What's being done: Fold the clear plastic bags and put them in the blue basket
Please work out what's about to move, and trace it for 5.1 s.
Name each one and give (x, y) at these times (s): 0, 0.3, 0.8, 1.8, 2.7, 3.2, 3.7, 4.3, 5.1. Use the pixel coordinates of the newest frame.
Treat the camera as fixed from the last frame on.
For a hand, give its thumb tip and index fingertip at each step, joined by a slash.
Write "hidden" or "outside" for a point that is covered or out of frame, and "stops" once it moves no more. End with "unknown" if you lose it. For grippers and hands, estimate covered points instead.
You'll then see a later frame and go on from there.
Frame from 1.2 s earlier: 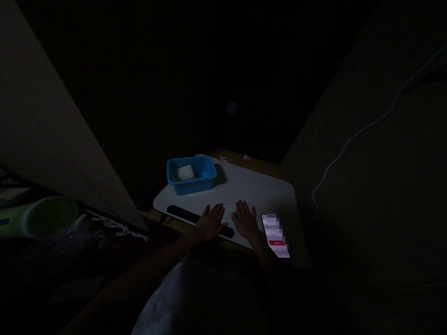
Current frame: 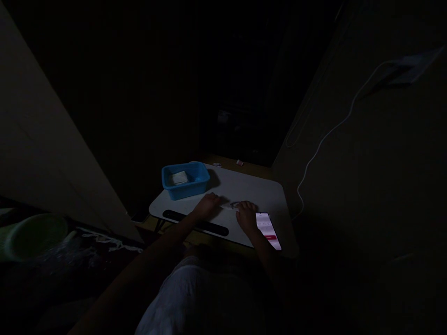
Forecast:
clear plastic bag: (228, 207) (227, 215) (225, 219) (228, 216) (227, 215) (227, 213) (227, 214) (227, 215) (228, 200)
left hand: (216, 206)/(220, 205) (215, 221)/(221, 214) (224, 229)/(227, 211) (225, 226)/(226, 213) (214, 209)/(216, 210) (222, 218)/(227, 209) (224, 227)/(227, 213) (224, 217)/(226, 211) (215, 203)/(217, 203)
right hand: (239, 212)/(235, 208) (240, 222)/(234, 214) (220, 218)/(223, 208) (229, 222)/(231, 210) (242, 216)/(236, 209) (229, 215)/(229, 206) (222, 220)/(225, 210) (229, 215)/(228, 210) (239, 209)/(235, 205)

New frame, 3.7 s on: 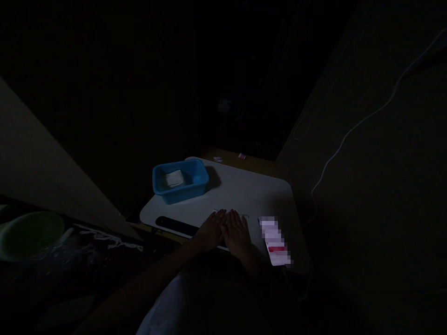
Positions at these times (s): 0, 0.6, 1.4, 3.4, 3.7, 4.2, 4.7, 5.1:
clear plastic bag: (228, 218) (228, 219) (230, 203) (231, 211) (228, 215) (229, 225) stops
left hand: (226, 233)/(229, 216) (225, 222)/(227, 214) (215, 207)/(217, 206) (217, 218)/(220, 218) (219, 231)/(220, 228) (222, 234)/(228, 230) (222, 236)/(224, 234) (218, 229)/(224, 226)
right hand: (223, 226)/(226, 214) (231, 220)/(230, 213) (242, 213)/(238, 208) (242, 224)/(237, 216) (227, 233)/(222, 225) (236, 239)/(228, 232) (235, 239)/(227, 231) (236, 234)/(230, 229)

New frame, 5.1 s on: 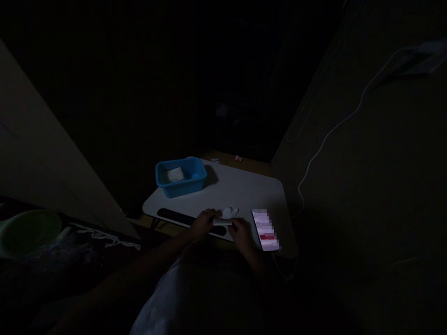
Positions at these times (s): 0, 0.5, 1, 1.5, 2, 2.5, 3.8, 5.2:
left hand: (215, 222)/(221, 219) (220, 217)/(223, 209) (225, 224)/(234, 215) (229, 229)/(234, 215) (231, 227)/(234, 215) (229, 226)/(235, 212) (226, 222)/(232, 217) (225, 220)/(230, 209)
right hand: (231, 226)/(226, 221) (233, 223)/(232, 213) (239, 225)/(237, 211) (227, 223)/(233, 213) (230, 220)/(232, 212) (228, 223)/(233, 212) (233, 222)/(230, 217) (225, 219)/(229, 208)

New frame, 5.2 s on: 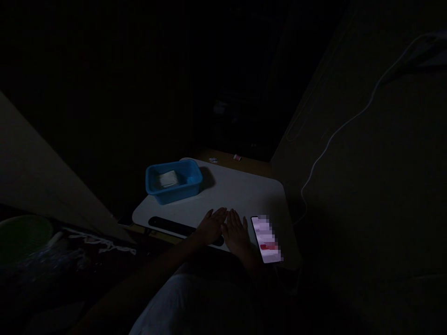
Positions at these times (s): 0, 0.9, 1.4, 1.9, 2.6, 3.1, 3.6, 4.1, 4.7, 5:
left hand: (222, 226)/(228, 214) (226, 231)/(226, 215) (219, 227)/(225, 219) (219, 214)/(225, 206) (224, 226)/(228, 212) (226, 228)/(228, 212) (222, 217)/(223, 216) (219, 213)/(221, 206) (222, 224)/(227, 211) (222, 225)/(227, 211)
right hand: (222, 226)/(226, 213) (227, 235)/(227, 219) (231, 227)/(225, 222) (236, 216)/(237, 203) (226, 223)/(228, 211) (230, 228)/(230, 211) (234, 222)/(231, 214) (236, 217)/(236, 206) (223, 223)/(224, 211) (224, 223)/(224, 211)

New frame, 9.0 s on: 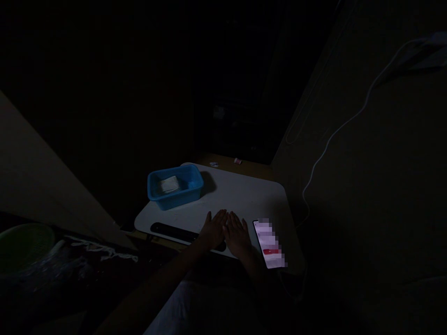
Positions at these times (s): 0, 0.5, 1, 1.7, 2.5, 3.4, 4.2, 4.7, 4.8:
clear plastic bag: hidden hidden hidden (224, 220) (231, 231) (228, 219) hidden hidden hidden
left hand: (225, 229)/(228, 215) (224, 228)/(229, 215) (224, 228)/(229, 215) (220, 218)/(226, 210) (223, 227)/(227, 216) (221, 225)/(223, 223) (224, 225)/(229, 212) stops
right hand: (225, 227)/(226, 215) (225, 227)/(226, 215) (225, 226)/(227, 215) (225, 226)/(227, 215) (232, 228)/(231, 223) (238, 222)/(233, 216) (223, 221)/(228, 210) stops

